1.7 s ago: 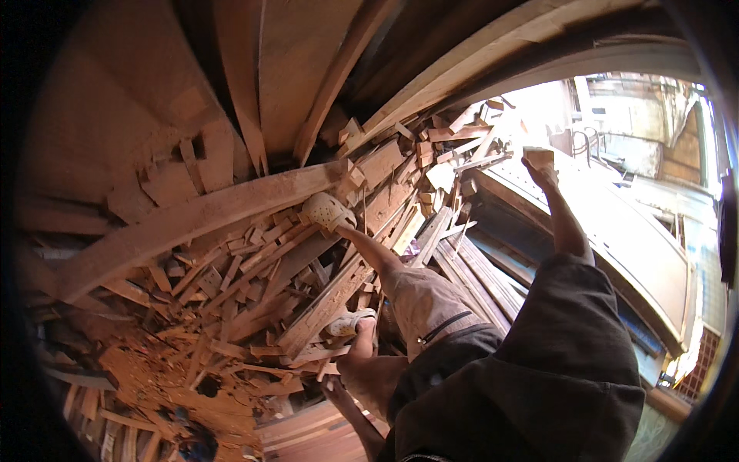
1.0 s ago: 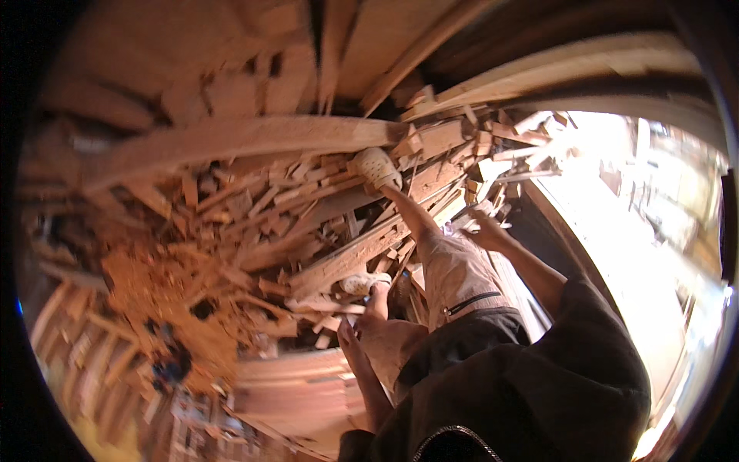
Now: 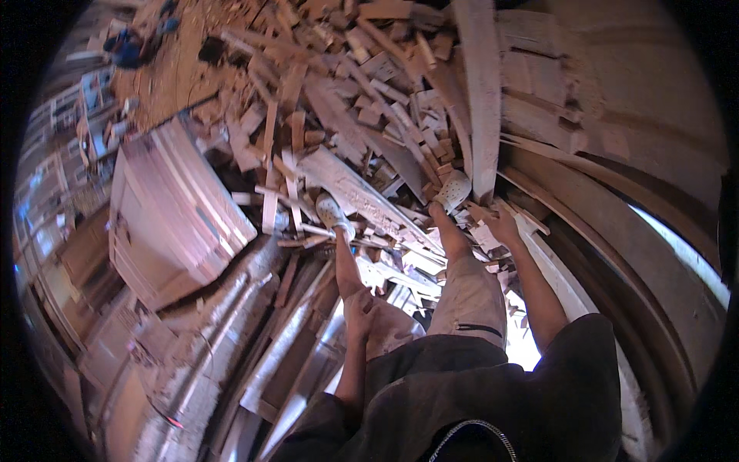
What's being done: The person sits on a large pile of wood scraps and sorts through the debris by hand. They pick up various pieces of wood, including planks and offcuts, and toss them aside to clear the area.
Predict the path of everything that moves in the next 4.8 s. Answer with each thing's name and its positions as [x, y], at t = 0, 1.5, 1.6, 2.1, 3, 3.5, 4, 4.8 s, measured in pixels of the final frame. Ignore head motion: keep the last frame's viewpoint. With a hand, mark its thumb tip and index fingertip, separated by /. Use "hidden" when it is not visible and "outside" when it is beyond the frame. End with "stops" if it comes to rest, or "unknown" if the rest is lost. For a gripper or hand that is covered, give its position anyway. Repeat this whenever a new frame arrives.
short dusty plank: hidden [284, 165] [281, 172] [267, 163] hidden hidden hidden hidden
bundle of narrow wooden slats: hidden [311, 192] [314, 190] [302, 186] [268, 166] [284, 160] [286, 160] [224, 171]
left hand: [376, 307]/[369, 291] [314, 206]/[301, 201] [313, 206]/[302, 200] [298, 211]/[292, 205] [260, 178]/[267, 172] [263, 158]/[273, 161] [283, 168]/[284, 166] [231, 201]/[229, 194]
right hand: [482, 217]/[493, 206] [293, 160]/[286, 148] [291, 150]/[275, 146] [276, 149]/[269, 137] [271, 157]/[280, 155] [279, 156]/[309, 152] [277, 153]/[291, 152] [213, 189]/[228, 170]

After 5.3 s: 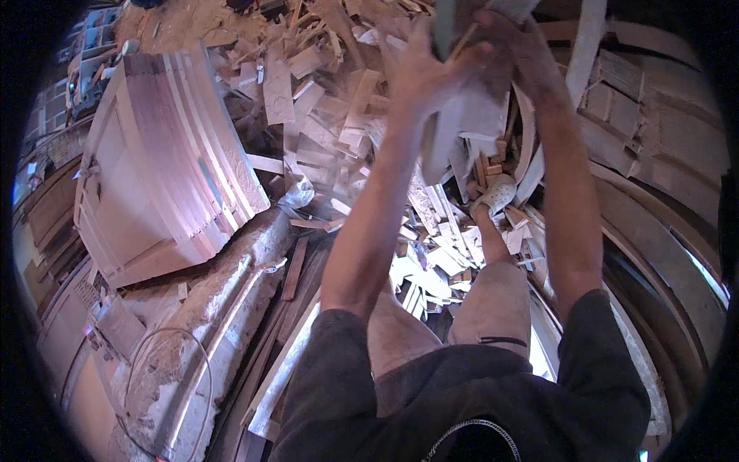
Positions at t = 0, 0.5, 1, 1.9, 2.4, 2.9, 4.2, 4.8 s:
bundle of narrow wooden slats: [468, 69] [555, 143] [569, 293] hidden hidden hidden hidden hidden
left hand: [490, 55]/[445, 25] [532, 138]/[503, 106] [529, 338]/[535, 307] [491, 260]/[477, 247] [451, 221]/[431, 194] [437, 191]/[431, 154] [419, 356]/[417, 347] [303, 338]/[300, 318]
right hand: [481, 21]/[469, 14] [581, 162]/[590, 119] [565, 312]/[572, 298] [521, 319]/[534, 303] [493, 341]/[494, 336] [435, 351]/[435, 346] [631, 104]/[625, 94] [551, 158]/[551, 148]

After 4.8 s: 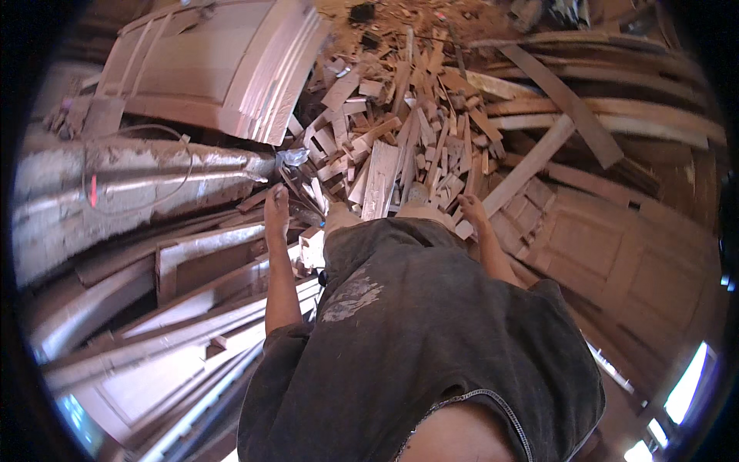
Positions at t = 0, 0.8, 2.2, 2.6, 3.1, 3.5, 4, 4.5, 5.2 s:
bundle of long planks and offcuts: hidden [424, 168] [421, 194] [421, 193] [421, 190] [425, 195] [428, 200] [426, 214] [439, 253]
left hand: [284, 190]/[281, 187] [375, 242]/[372, 242] [412, 179]/[406, 177] [411, 183]/[411, 183] [412, 189]/[411, 190] [420, 196]/[417, 189] [420, 209]/[419, 203] [422, 214]/[423, 204] [429, 263]/[428, 254]
right hand: [460, 197]/[464, 197] [427, 244]/[436, 243] [430, 200]/[434, 199] [434, 206]/[440, 210] [428, 210]/[440, 217] [429, 214]/[439, 221] [420, 225]/[435, 225] [423, 223]/[441, 231] [433, 279]/[444, 288]

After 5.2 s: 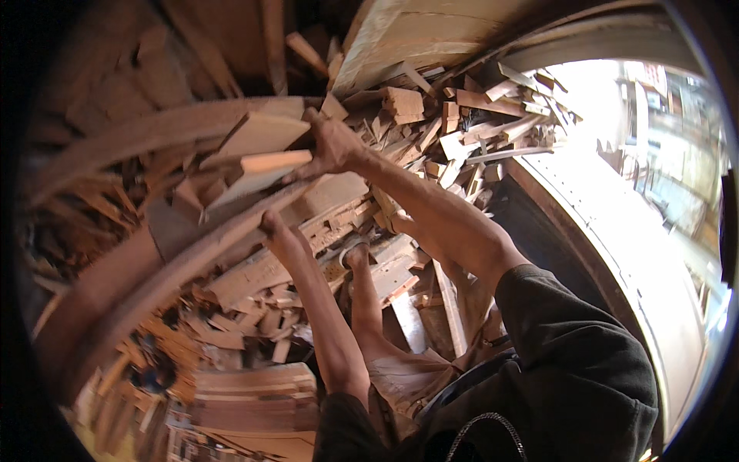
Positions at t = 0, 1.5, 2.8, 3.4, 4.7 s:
bundle of long planks and offcuts: [248, 185] [503, 202] hidden hidden hidden
left hand: [267, 209]/[262, 207] [367, 412]/[331, 319] [265, 246]/[278, 234] [332, 341]/[338, 328] [230, 273]/[235, 269]
right hand: [291, 178]/[305, 120] [436, 348]/[416, 277] [465, 283]/[467, 260] [475, 248]/[478, 236] [461, 318]/[466, 311]

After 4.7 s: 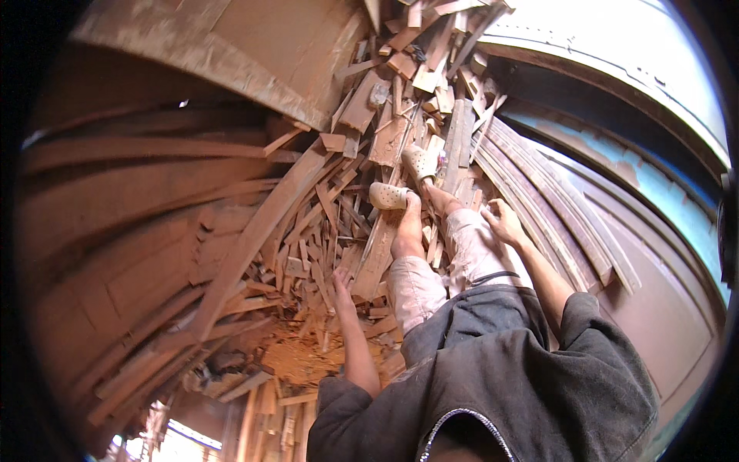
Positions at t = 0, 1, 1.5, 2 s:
flat rectangular wood offcut: [464, 191] [464, 191] [469, 203] [452, 177]
left hand: [333, 273]/[340, 269] [373, 164]/[367, 167] [412, 149]/[413, 131] [403, 151]/[396, 142]
right hand: [483, 213]/[492, 204] [460, 259]/[466, 264] [454, 221]/[472, 228] [447, 200]/[447, 205]

